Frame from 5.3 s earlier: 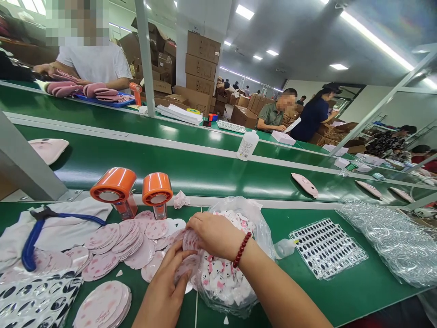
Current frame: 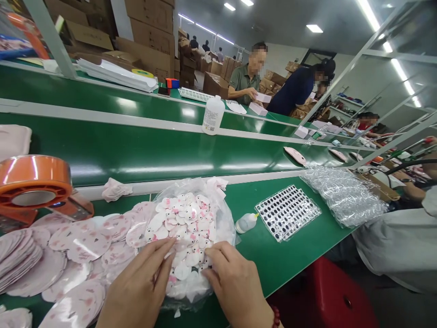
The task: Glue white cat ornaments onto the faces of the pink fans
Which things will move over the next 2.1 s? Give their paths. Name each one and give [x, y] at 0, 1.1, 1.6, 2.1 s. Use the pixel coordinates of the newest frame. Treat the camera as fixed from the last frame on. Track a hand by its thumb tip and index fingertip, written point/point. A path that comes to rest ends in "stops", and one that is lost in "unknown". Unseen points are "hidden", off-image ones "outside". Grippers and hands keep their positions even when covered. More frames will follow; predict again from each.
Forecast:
left hand: [175, 263]/[179, 244] [192, 277]/[193, 252] [185, 272]/[194, 253] [184, 245]/[178, 216]
right hand: [205, 261]/[203, 250] [221, 284]/[215, 246] [222, 250]/[212, 242] [213, 242]/[203, 222]

